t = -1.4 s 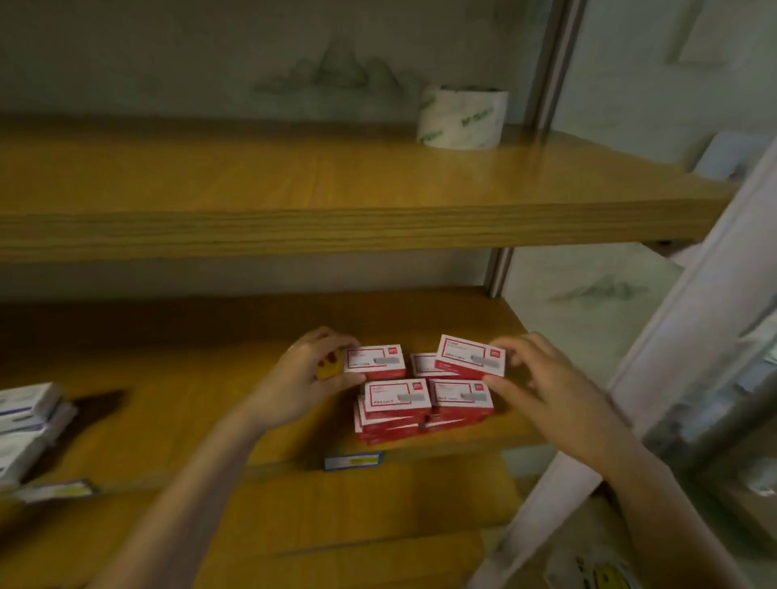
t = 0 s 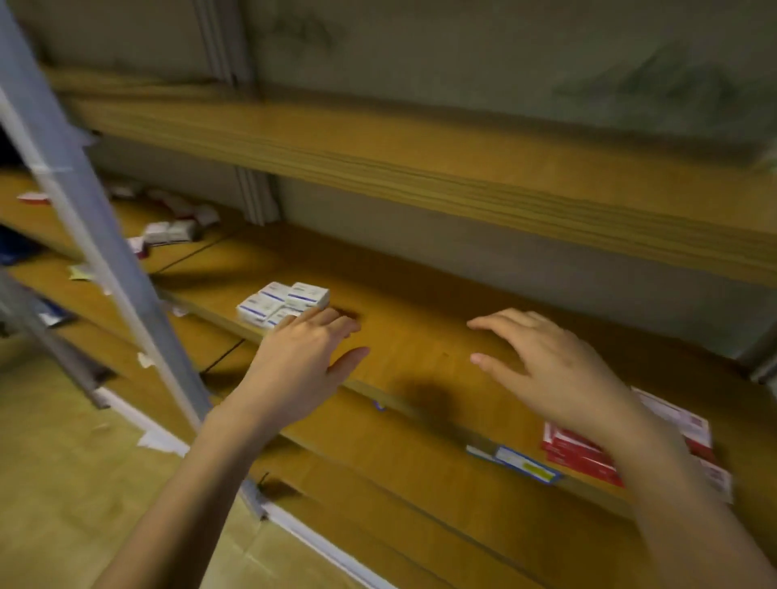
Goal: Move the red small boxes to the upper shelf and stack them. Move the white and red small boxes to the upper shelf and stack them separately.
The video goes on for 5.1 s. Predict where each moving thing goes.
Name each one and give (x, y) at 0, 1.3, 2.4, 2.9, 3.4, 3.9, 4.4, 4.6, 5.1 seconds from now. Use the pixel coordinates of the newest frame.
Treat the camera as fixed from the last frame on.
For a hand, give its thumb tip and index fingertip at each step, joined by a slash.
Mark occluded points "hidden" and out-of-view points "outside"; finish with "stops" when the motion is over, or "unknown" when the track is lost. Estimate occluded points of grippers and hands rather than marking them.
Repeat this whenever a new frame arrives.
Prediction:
red and white staple box: hidden (76, 191) (76, 191) (70, 185) (46, 167) (46, 175) outside outside (78, 284)
white and blue paper clip box: hidden (130, 189) (130, 189) (129, 186) (143, 193) (83, 200) (24, 251) (5, 290) (91, 357)
left hand: (372, 345)/(365, 325) outside (47, 180)/(53, 172) (60, 182)/(69, 175) (39, 167)/(54, 154) (39, 179)/(65, 168) outside/(23, 203) outside/(7, 238) (84, 302)/(137, 274)
right hand: (466, 346)/(455, 307) outside (67, 182)/(87, 179) (102, 178)/(126, 176) (117, 190)/(143, 184) (51, 196)/(77, 190) outside/(18, 241) outside (44, 369)/(82, 346)

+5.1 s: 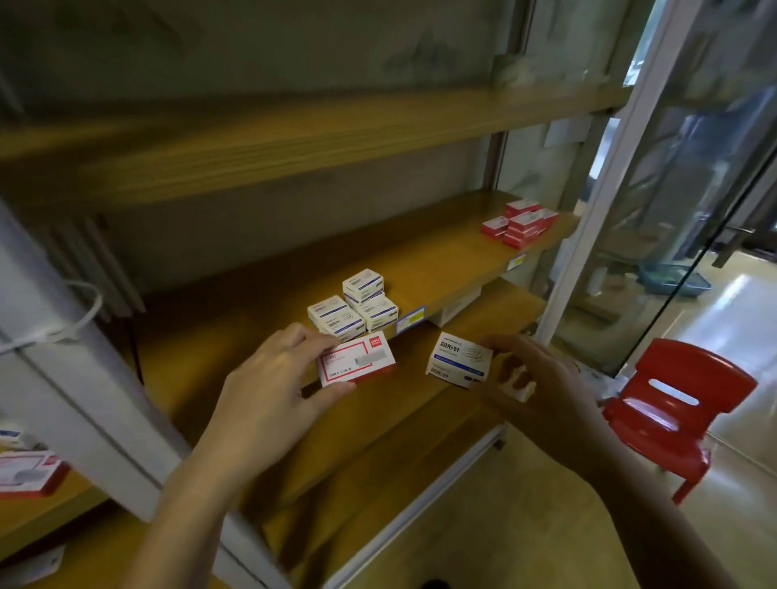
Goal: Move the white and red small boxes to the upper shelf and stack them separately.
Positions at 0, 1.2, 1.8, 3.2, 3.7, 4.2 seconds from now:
red and white staple box: (356, 359) (402, 248) (530, 202) (527, 216) stops
white and blue paper clip box: (459, 361) (377, 296) stops
left hand: (360, 378)/(351, 322) (418, 251)/(390, 231) (537, 204)/(519, 191) (533, 288)/(502, 289) (479, 519)/(418, 523) outside
right hand: (471, 388)/(470, 342) (446, 270)/(429, 261) (580, 216)/(561, 211) (547, 266)/(523, 266) (505, 468)/(459, 472) outside

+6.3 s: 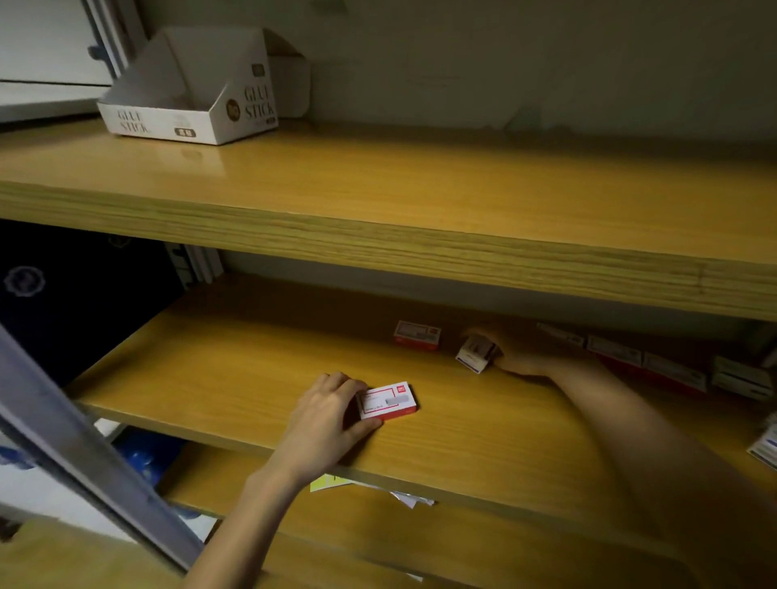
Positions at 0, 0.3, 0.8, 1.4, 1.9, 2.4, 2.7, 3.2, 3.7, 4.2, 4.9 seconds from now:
red and white staple box: (387, 402) (399, 398) (669, 455) hidden outside outside outside outside hidden outside hidden
white and blue paper clip box: (476, 352) (510, 368) outside hidden outside outside outside outside stops
left hand: (385, 410)/(375, 371) (396, 408)/(389, 373) (654, 486)/(628, 418) unknown
right hand: (479, 360)/(460, 316) (513, 380)/(510, 335) outside unknown

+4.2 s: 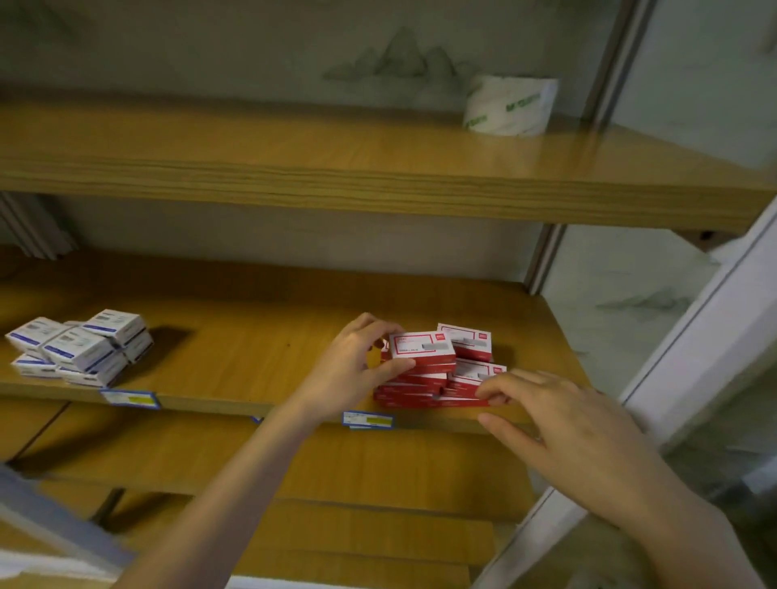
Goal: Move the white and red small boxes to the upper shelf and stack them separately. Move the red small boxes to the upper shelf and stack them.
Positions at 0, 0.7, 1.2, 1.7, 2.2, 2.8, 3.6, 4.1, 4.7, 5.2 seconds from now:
left hand: (414, 357)/(408, 325) (179, 408)/(184, 388) outside outside outside outside outside outside outside outside
right hand: (464, 408)/(452, 373) (230, 403)/(221, 386) outside outside outside outside outside outside outside outside

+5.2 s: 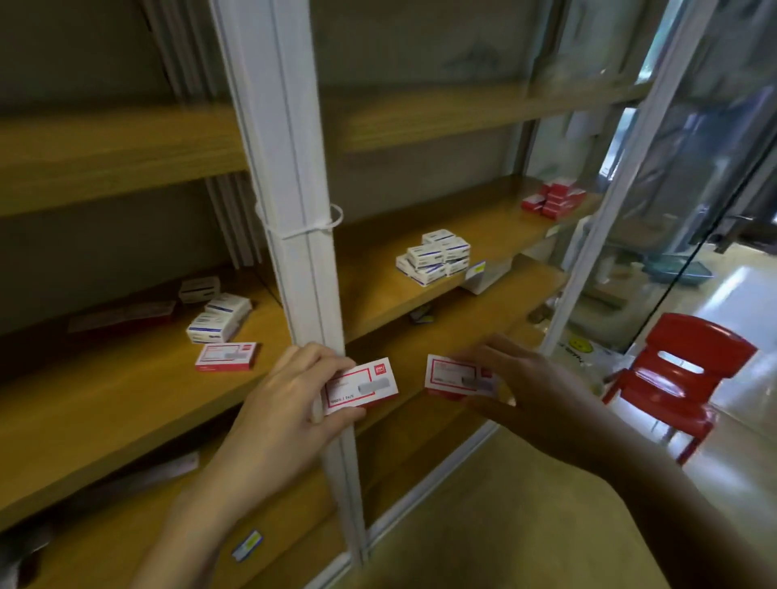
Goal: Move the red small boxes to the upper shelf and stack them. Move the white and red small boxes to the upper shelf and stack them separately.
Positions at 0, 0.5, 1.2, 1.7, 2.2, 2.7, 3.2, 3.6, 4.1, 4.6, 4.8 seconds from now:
red and white staple box: (359, 385) (538, 300) (576, 197) (536, 181) (528, 194) stops
red and white staple box: (460, 378) (622, 313) (642, 203) (596, 159) (560, 171) (553, 177) stops
left hand: (376, 410)/(375, 355) (555, 309)/(545, 270) (587, 198)/(578, 181) (541, 183)/(530, 172) (532, 198)/(522, 191) (539, 184)/(519, 185) (547, 213)/(520, 221) (535, 332)/(506, 339) (399, 451)/(353, 451) (144, 438)/(116, 437) (139, 400)/(118, 397)
right hand: (455, 395)/(436, 345) (628, 323)/(609, 282) (645, 206)/(635, 184) (599, 162)/(589, 151) (565, 173)/(551, 162) (575, 149)/(557, 140) (564, 181)/(545, 179) (543, 273)/(514, 269) (418, 396)/(370, 396) (190, 393)/(139, 381) (185, 375)/(148, 359)

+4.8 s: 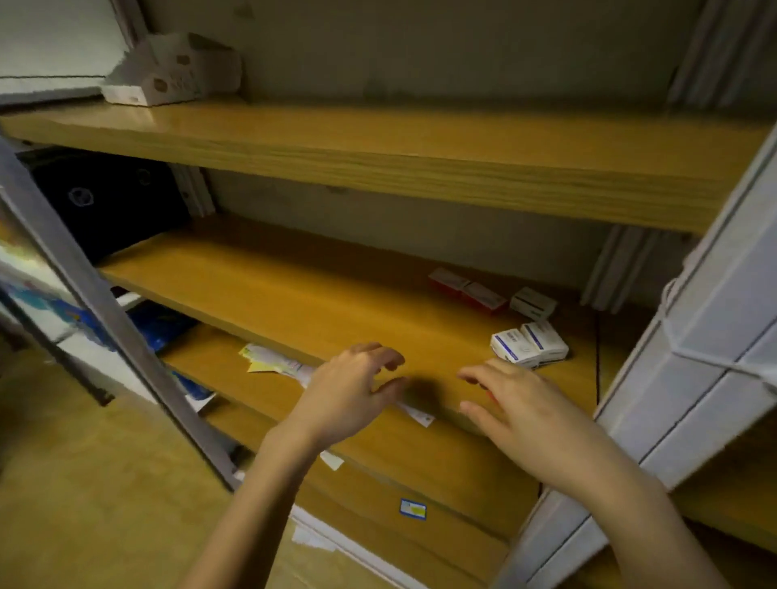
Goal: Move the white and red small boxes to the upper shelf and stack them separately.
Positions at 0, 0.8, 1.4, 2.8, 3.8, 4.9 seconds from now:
red and white staple box: (572, 452) (498, 387) (480, 433) hidden outside hidden
white and blue paper clip box: (515, 349) (515, 349) (502, 354) outside outside outside
left hand: (415, 374)/(410, 356) (454, 340)/(475, 316) (489, 361)/(511, 338) outside outside outside
right hand: (453, 390)/(441, 351) (485, 384)/(519, 377) (461, 434)/(510, 413) unknown

